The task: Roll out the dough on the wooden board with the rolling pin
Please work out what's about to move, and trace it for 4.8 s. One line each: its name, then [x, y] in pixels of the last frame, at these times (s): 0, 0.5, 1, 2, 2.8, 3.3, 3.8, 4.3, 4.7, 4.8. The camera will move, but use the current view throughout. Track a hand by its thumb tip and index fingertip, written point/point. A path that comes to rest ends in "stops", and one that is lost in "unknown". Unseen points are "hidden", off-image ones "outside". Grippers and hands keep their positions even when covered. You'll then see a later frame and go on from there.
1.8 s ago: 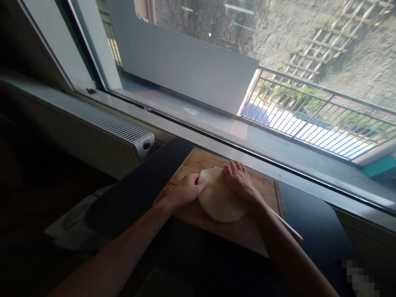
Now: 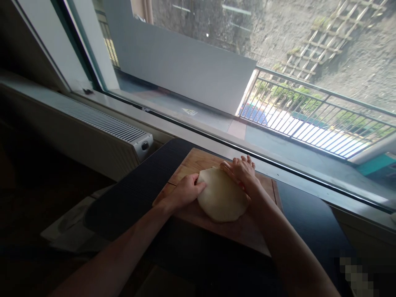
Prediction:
wooden rolling pin: [257, 196] [256, 195] [281, 218] [265, 196] [260, 209] [263, 202] [274, 207] [275, 216] [271, 196] [271, 192]
right hand: [223, 164]/[230, 166] [226, 161]/[234, 162] [255, 174]/[255, 176] [234, 171]/[237, 167] [221, 191]/[223, 177] [239, 199]/[233, 188] [237, 164]/[238, 161] [241, 182]/[237, 180] [240, 174]/[238, 171] [240, 170]/[239, 168]

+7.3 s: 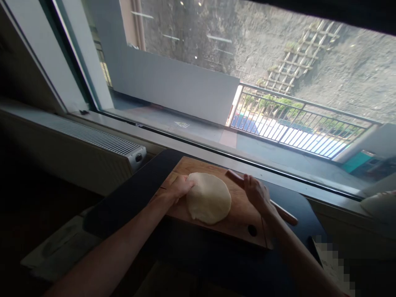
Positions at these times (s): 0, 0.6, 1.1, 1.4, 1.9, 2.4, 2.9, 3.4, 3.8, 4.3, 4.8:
wooden rolling pin: [260, 196] [239, 208] [238, 206] [240, 189] [241, 193] [240, 199] [237, 204] [236, 202] [242, 194] [242, 200] [241, 198]
right hand: [246, 178]/[243, 184] [213, 192]/[213, 186] [211, 192]/[212, 183] [215, 170]/[216, 171] [217, 175]/[219, 172] [212, 190]/[216, 179] [206, 201]/[212, 185] [208, 194]/[211, 180] [216, 172]/[218, 169] [224, 188]/[224, 195] [212, 172]/[213, 168]

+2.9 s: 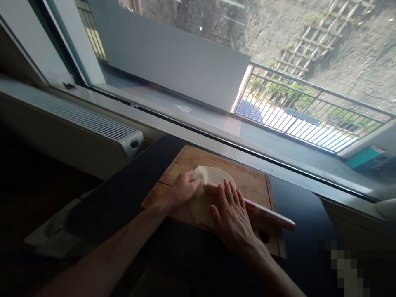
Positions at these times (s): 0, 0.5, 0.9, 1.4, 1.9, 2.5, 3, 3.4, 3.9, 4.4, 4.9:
flat round of dough: [210, 196] [207, 196] [215, 197] [213, 197] [212, 200] [213, 198] [213, 198] [209, 197] [240, 179] [213, 191] [214, 190]
wooden rolling pin: [249, 206] [248, 203] [253, 192] [254, 200] [253, 197] [253, 200] [254, 196] [277, 235] [305, 230] [257, 190] [257, 189]
left hand: [202, 179]/[206, 177] [201, 179]/[206, 176] [201, 179]/[205, 177] [204, 181]/[204, 175] [201, 178]/[203, 176] [201, 178]/[204, 176] [201, 178]/[203, 178] [219, 169]/[211, 167] [234, 164]/[229, 166] [199, 176]/[200, 177] [199, 176]/[201, 178]
right hand: [213, 200]/[219, 180] [216, 191]/[218, 175] [223, 165]/[226, 161] [233, 185]/[232, 192] [220, 165]/[221, 160] [217, 168]/[220, 161] [222, 155]/[224, 152] [231, 195]/[230, 182] [278, 178]/[274, 173] [231, 158]/[230, 153] [227, 157]/[227, 158]

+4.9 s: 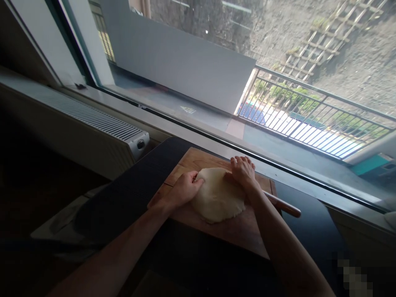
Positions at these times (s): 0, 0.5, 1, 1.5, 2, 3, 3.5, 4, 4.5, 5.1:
flat round of dough: [218, 195] [218, 195] [218, 196] [218, 195] [213, 195] [210, 194] [252, 177] [215, 197] [212, 196] [212, 196]
wooden rolling pin: [262, 195] [260, 194] [260, 195] [259, 197] [258, 205] [256, 202] [298, 219] [259, 195] [258, 211] [260, 218]
left hand: [204, 180]/[206, 182] [205, 180]/[206, 182] [205, 181]/[206, 182] [205, 181]/[206, 181] [204, 181]/[206, 181] [211, 164]/[207, 168] [255, 165]/[246, 169] [202, 181]/[199, 187] stops
right hand: [233, 161]/[232, 162] [235, 160]/[235, 159] [234, 162]/[234, 158] [230, 170]/[230, 165] [225, 179]/[225, 171] [228, 177]/[227, 171] [285, 182]/[278, 179] [229, 169]/[228, 165] [225, 206]/[227, 187] [227, 209]/[228, 189]

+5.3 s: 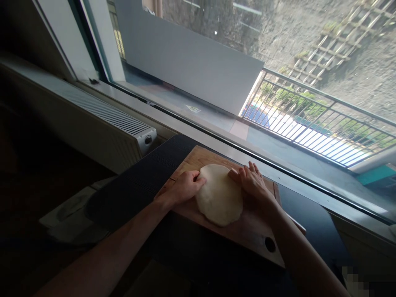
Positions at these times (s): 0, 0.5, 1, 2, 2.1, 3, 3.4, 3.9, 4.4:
wooden rolling pin: [266, 202] [266, 217] [256, 201] [264, 204] [263, 217] [285, 214] [281, 203] [255, 197] [256, 198]
right hand: [239, 173]/[239, 172] [242, 195]/[239, 196] [223, 172]/[222, 163] [228, 168]/[229, 162] [221, 178]/[224, 169] [275, 182]/[269, 187] [273, 175]/[264, 178] [235, 163]/[235, 161] [234, 160]/[234, 162]

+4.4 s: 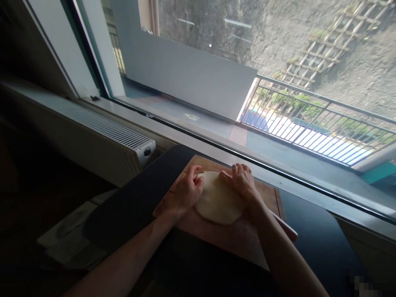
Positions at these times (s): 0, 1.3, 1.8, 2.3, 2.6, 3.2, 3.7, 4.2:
wooden rolling pin: [257, 205] [253, 203] [253, 203] [251, 202] [262, 207] [273, 206] [263, 217] [254, 226]
left hand: [202, 177]/[200, 167] [201, 176]/[200, 169] [201, 176]/[201, 169] [199, 171]/[198, 169] [224, 179]/[219, 175] [210, 186]/[206, 192] [204, 175]/[202, 167] [202, 175]/[202, 165]
right hand: [233, 168]/[233, 169] [225, 171]/[228, 169] [222, 170]/[226, 170] [226, 167]/[229, 166] [254, 179]/[253, 183] [264, 183]/[261, 191] [231, 186]/[231, 182] [217, 184]/[219, 174]

